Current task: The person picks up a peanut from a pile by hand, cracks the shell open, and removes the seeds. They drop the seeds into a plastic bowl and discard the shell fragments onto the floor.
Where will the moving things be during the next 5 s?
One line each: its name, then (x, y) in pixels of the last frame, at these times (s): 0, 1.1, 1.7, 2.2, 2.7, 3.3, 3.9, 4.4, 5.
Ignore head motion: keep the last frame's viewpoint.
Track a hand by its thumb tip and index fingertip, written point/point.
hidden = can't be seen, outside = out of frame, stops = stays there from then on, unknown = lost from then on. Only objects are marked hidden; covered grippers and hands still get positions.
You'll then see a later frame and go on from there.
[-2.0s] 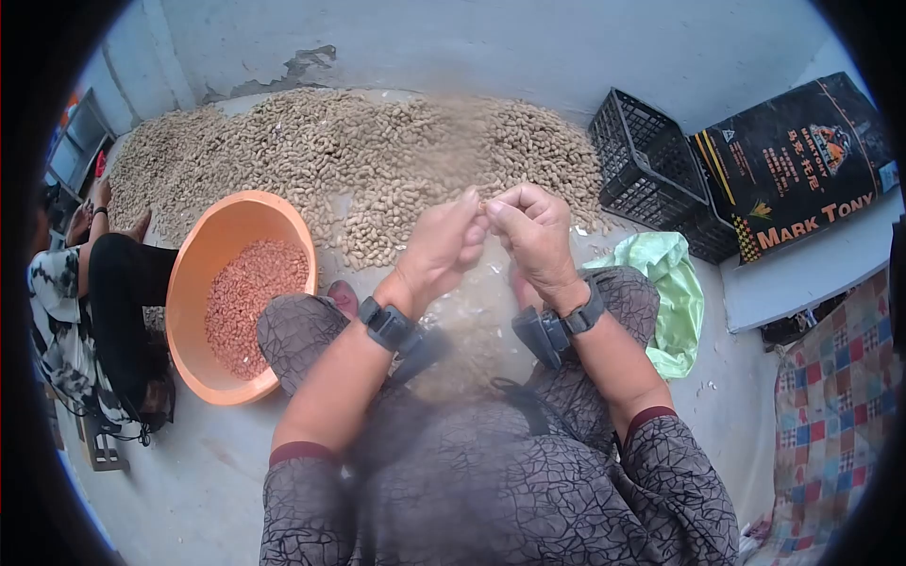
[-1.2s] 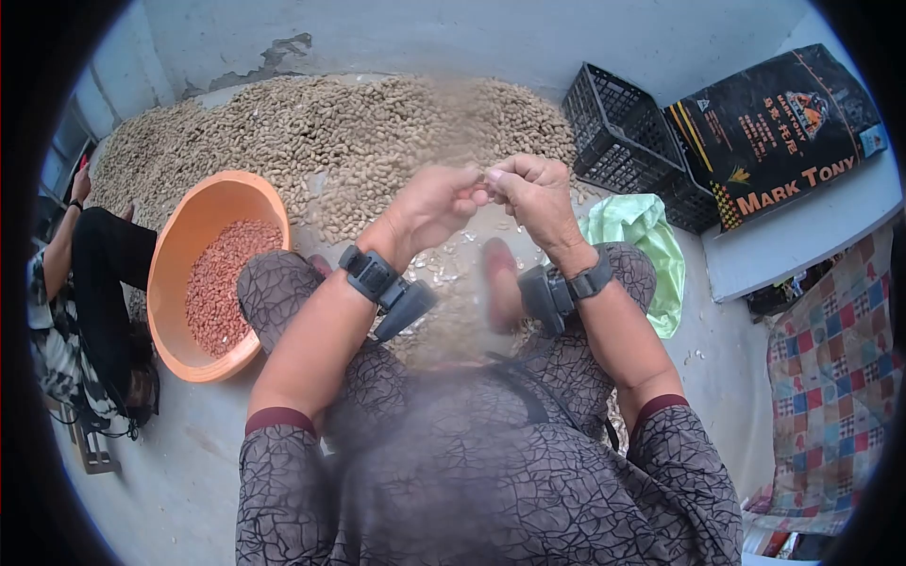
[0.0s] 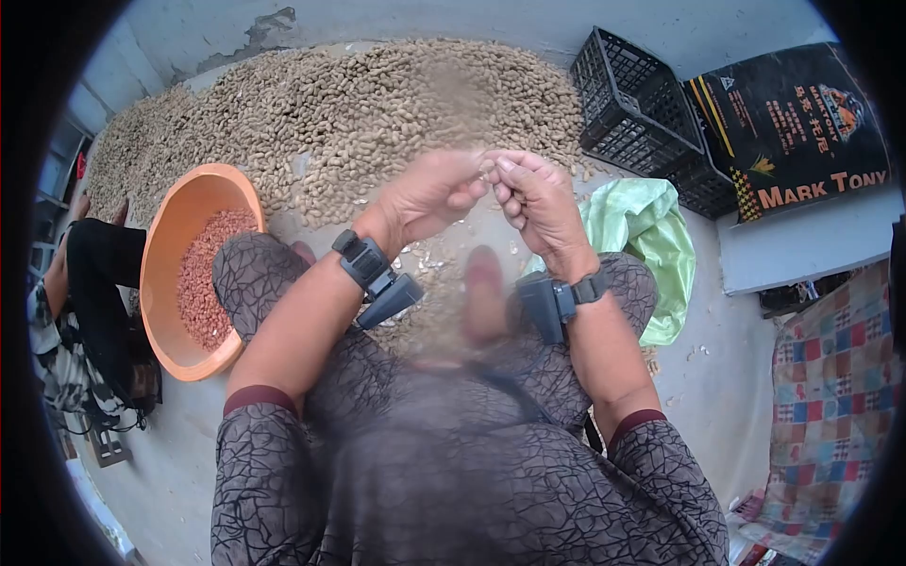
peanut pod: (486, 167) (420, 159) (394, 156) (363, 152) (363, 177) hidden hidden hidden hidden
peanut pod: hidden hidden hidden hidden hidden (389, 182) (361, 166) (352, 162) (358, 145)
red peanut kernels: hidden (406, 180) (381, 181) (356, 180) hidden hidden hidden hidden hidden
left hand: (487, 155)/(490, 167) (404, 154)/(417, 160) (376, 155)/(390, 162) (350, 154)/(362, 156) (273, 175)/(276, 178) (369, 173)/(372, 163) (351, 161)/(365, 159) (336, 151)/(349, 146) (349, 147)/(368, 132)
right hand: (503, 164)/(492, 164) (423, 147)/(438, 162) (399, 143)/(402, 165) (359, 137)/(368, 153) (355, 175)/(374, 187) (378, 146)/(372, 181) (378, 145)/(372, 166) (352, 166)/(354, 153) (361, 136)/(369, 137)

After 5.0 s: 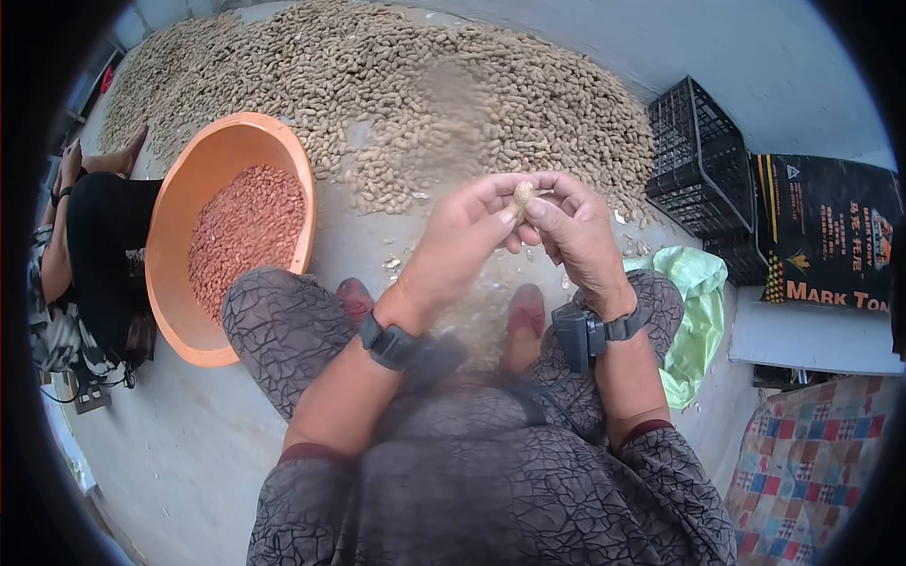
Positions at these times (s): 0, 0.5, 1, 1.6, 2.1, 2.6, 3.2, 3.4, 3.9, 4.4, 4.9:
peanut pod: (521, 200) (546, 213) (542, 205) (527, 215) (529, 202) (505, 211) (499, 221) (500, 224) (518, 222) stops
left hand: (518, 205)/(538, 188) (550, 241)/(571, 218) (547, 236)/(569, 206) (523, 224)/(546, 213) (524, 208)/(541, 195) (491, 206)/(509, 202) (490, 203)/(514, 208) (493, 207)/(517, 210) (513, 212)/(532, 205) (514, 218)/(536, 212) (508, 223)/(535, 219)
right hand: (531, 193)/(525, 185) (538, 217)/(517, 204) (536, 208)/(517, 212) (515, 225)/(516, 221) (540, 198)/(530, 214) (504, 208)/(509, 218) (508, 241)/(515, 232) (503, 248)/(510, 234) (532, 220)/(536, 216) (517, 224)/(518, 211) (511, 236)/(507, 226)

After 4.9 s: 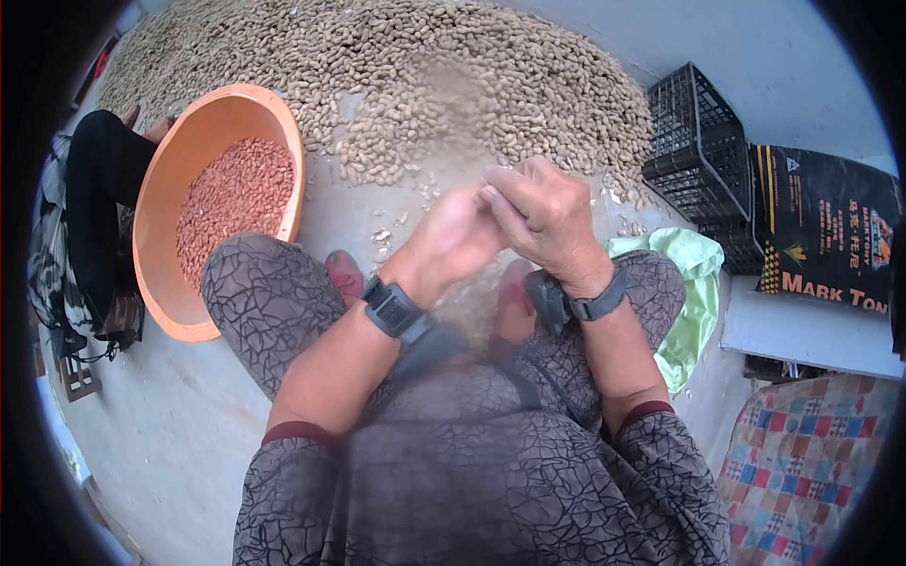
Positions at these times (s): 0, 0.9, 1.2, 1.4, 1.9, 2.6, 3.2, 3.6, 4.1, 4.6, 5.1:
peanut pod: (508, 184) (518, 192) (523, 188) (528, 186) (514, 205) hidden hidden hidden hidden hidden hidden
peanut pod: hidden hidden hidden hidden hidden (534, 222) (512, 181) (520, 186) (520, 185) (536, 193) (543, 193)
left hand: (501, 182)/(529, 180) (504, 206)/(513, 192) (509, 210)/(523, 196) (510, 204)/(533, 189) (512, 210)/(536, 202) (536, 227)/(548, 207) (506, 176)/(512, 192) (512, 183)/(526, 190) (515, 187)/(527, 173) (544, 205)/(564, 190) (543, 215)/(567, 191)
right hand: (505, 193)/(500, 183) (534, 165)/(516, 164) (544, 164)/(525, 168) (549, 159)/(529, 165) (522, 182)/(523, 187) (541, 157)/(511, 192) (523, 183)/(515, 182) (530, 183)/(524, 169) (532, 185)/(521, 175) (529, 199)/(506, 184) (532, 200)/(507, 194)

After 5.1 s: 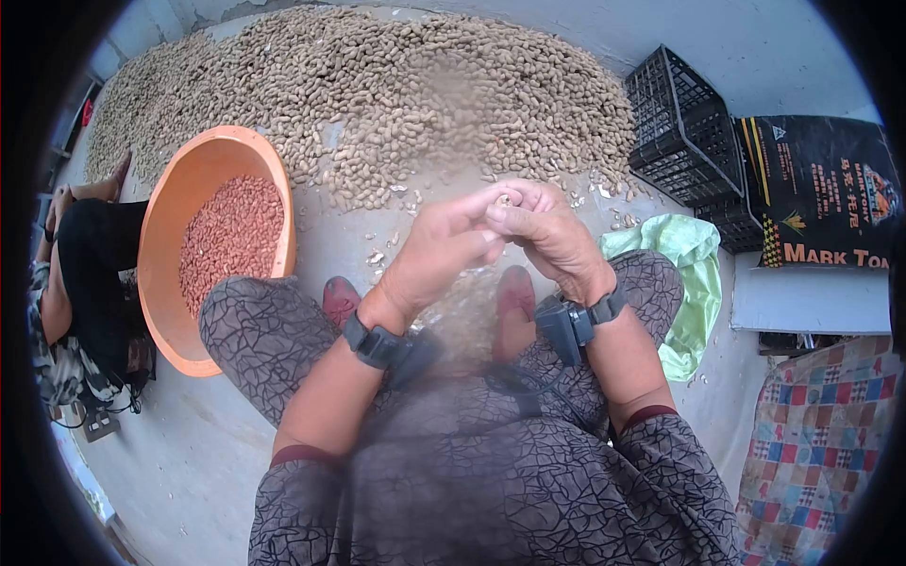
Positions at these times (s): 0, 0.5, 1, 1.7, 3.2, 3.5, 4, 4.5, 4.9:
peanut pod: (504, 202) (487, 203) (477, 199) (466, 201) hidden hidden hidden hidden hidden
handful of peanut pods: hidden hidden hidden hidden hidden hidden (392, 164) (393, 153) (396, 133)
left hand: (506, 225)/(529, 197) (484, 203)/(502, 197) (481, 196)/(503, 186) (459, 183)/(480, 172) (283, 75)/(305, 70) (255, 84)/(276, 69) (255, 93)/(273, 83) (269, 86)/(285, 80) (265, 85)/(289, 77)
right hand: (492, 212)/(470, 209) (472, 221)/(462, 205) (484, 192)/(474, 204) (480, 199)/(471, 203) (455, 155)/(434, 176) (414, 181)/(395, 201) (406, 150)/(389, 169) (401, 138)/(388, 143) (403, 124)/(383, 122)

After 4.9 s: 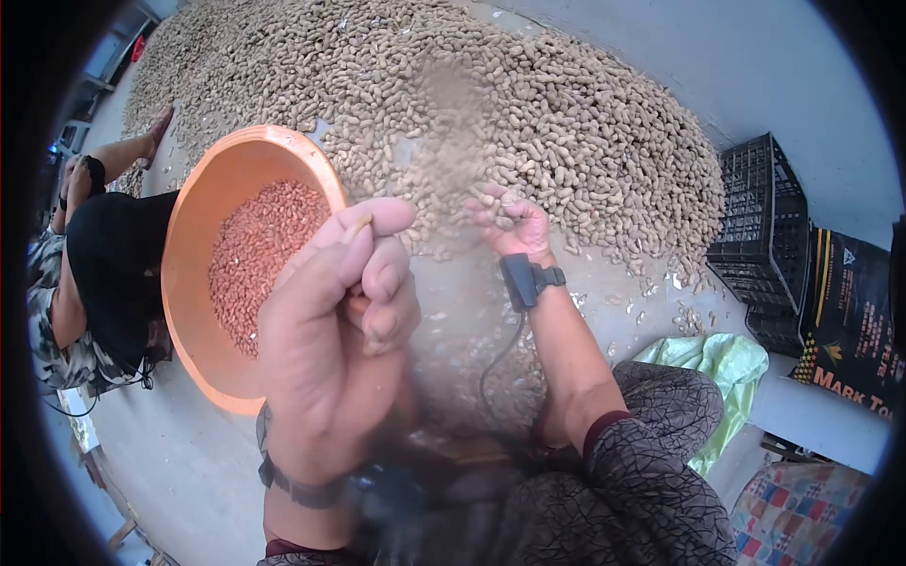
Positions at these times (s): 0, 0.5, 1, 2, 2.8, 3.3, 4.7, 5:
peanut pod: hidden hidden (598, 384) (586, 372) (603, 390) (635, 427) (667, 454) (666, 442)
handful of peanut pods: (500, 211) (545, 256) (610, 412) (615, 411) hidden hidden hidden hidden
left hand: (347, 222)/(395, 207) (442, 261)/(473, 248) (588, 390)/(594, 383) (579, 366)/(597, 375) (614, 394)/(609, 392) (636, 436)/(656, 406) (679, 493)/(680, 431) (679, 478)/(664, 450)
right hand: (511, 203)/(486, 189) (553, 216)/(529, 222) (616, 376)/(591, 355) (643, 364)/(605, 369) (606, 417)/(585, 382) (632, 449)/(592, 424) (658, 460)/(640, 438) (656, 427)/(635, 412)

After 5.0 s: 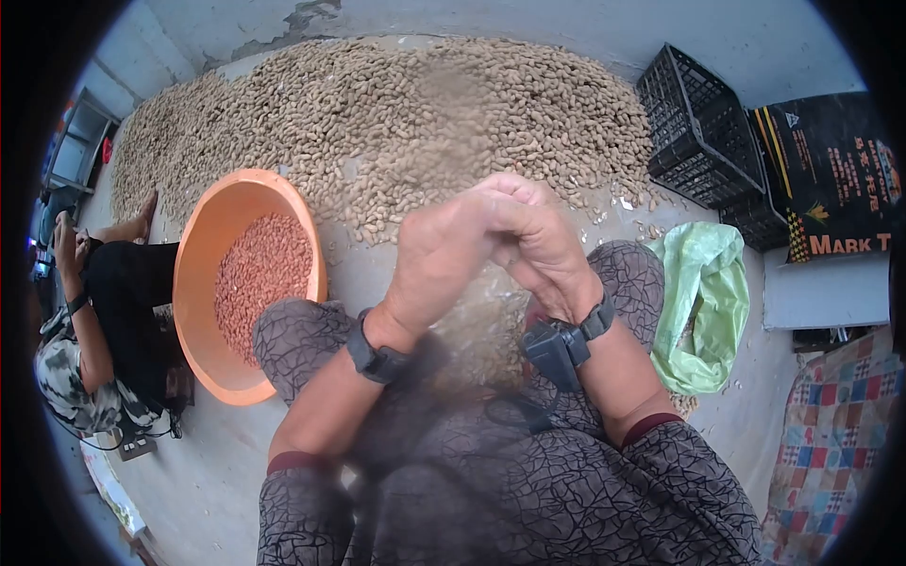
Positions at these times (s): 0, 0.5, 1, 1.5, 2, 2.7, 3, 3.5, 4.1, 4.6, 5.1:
peanut pod: (491, 200) (493, 194) (480, 188) (468, 188) (465, 195) (459, 200) (461, 211) (470, 204) hidden hidden hidden
peanut pod: hidden hidden hidden hidden hidden hidden hidden hidden (501, 233) (471, 209) (473, 213)
left hand: (488, 200)/(511, 222) (471, 193)/(501, 208) (454, 179)/(494, 202) (461, 192)/(484, 188) (457, 194)/(479, 199) (450, 182)/(466, 192) (443, 180)/(463, 209) (454, 208)/(464, 223) (499, 239)/(496, 236) (459, 204)/(475, 212) (455, 197)/(472, 211)
right hand: (478, 194)/(469, 201) (480, 205)/(475, 210) (471, 190)/(469, 211) (476, 186)/(476, 206) (471, 190)/(470, 204) (473, 195)/(467, 204) (467, 225)/(473, 215) (484, 201)/(488, 208) (493, 195)/(492, 223) (488, 211)/(479, 204) (483, 211)/(485, 211)

